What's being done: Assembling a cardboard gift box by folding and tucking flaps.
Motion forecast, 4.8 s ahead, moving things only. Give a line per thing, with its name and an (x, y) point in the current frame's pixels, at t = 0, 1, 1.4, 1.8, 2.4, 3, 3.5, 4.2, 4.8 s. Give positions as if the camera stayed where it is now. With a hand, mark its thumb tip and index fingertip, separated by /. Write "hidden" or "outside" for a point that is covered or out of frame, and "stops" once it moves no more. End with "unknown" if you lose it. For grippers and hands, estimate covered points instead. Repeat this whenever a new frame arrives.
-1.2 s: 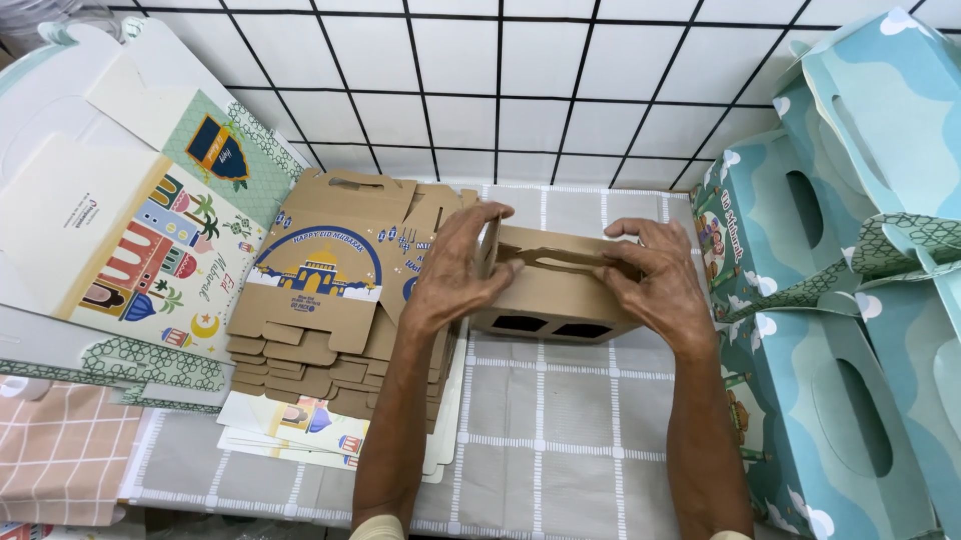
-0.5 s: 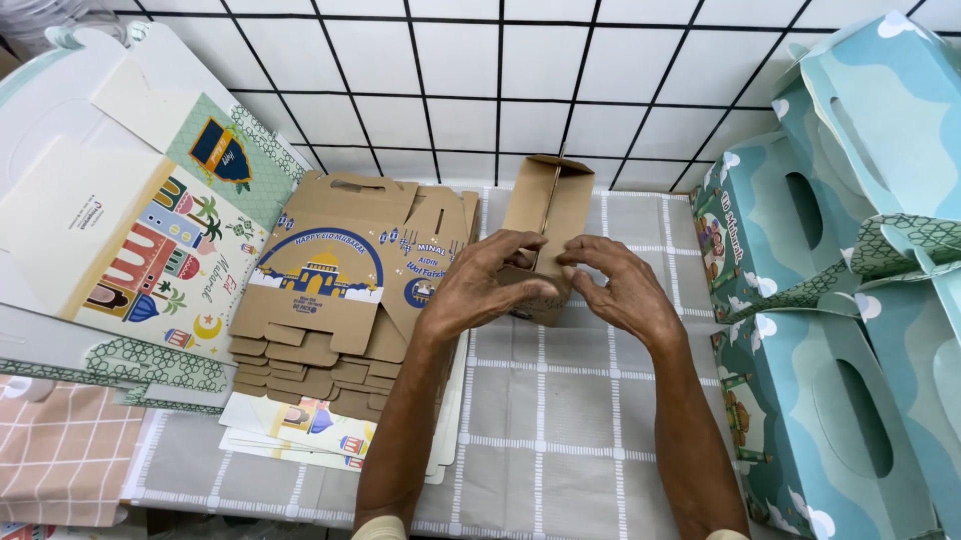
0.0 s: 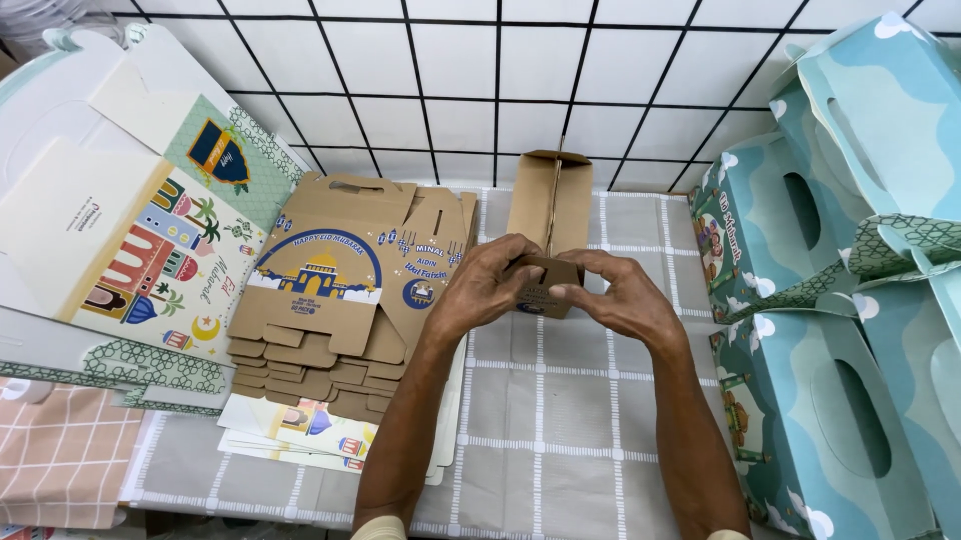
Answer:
brown cardboard gable gift box: (548, 235) (543, 237) (544, 234) (542, 233) (538, 231) (547, 242) (555, 253) (557, 280) (555, 280)
left hand: (536, 271)/(545, 264) (535, 268)/(548, 239) (534, 257)/(544, 236) (536, 255)/(539, 230) (536, 251)/(537, 226) (527, 236)/(538, 233) (536, 256)/(553, 251) (551, 294)/(551, 285) (553, 286)/(557, 256)
right hand: (557, 291)/(549, 267) (564, 270)/(558, 271) (563, 261)/(559, 256) (563, 257)/(563, 241) (531, 262)/(560, 262) (550, 255)/(557, 263) (583, 227)/(563, 237) (569, 269)/(568, 253) (574, 272)/(566, 255)

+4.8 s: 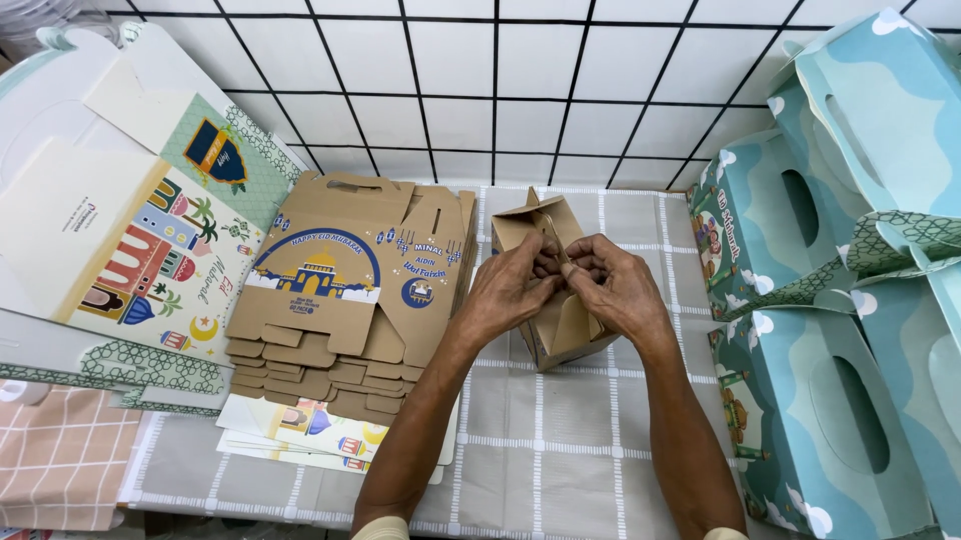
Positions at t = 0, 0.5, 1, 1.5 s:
left hand: (553, 285)/(558, 255) (555, 282)/(559, 257) (547, 256)/(557, 240) (470, 221)/(481, 204)
right hand: (574, 271)/(566, 254) (578, 269)/(568, 252) (569, 263)/(573, 238) (467, 343)/(460, 300)

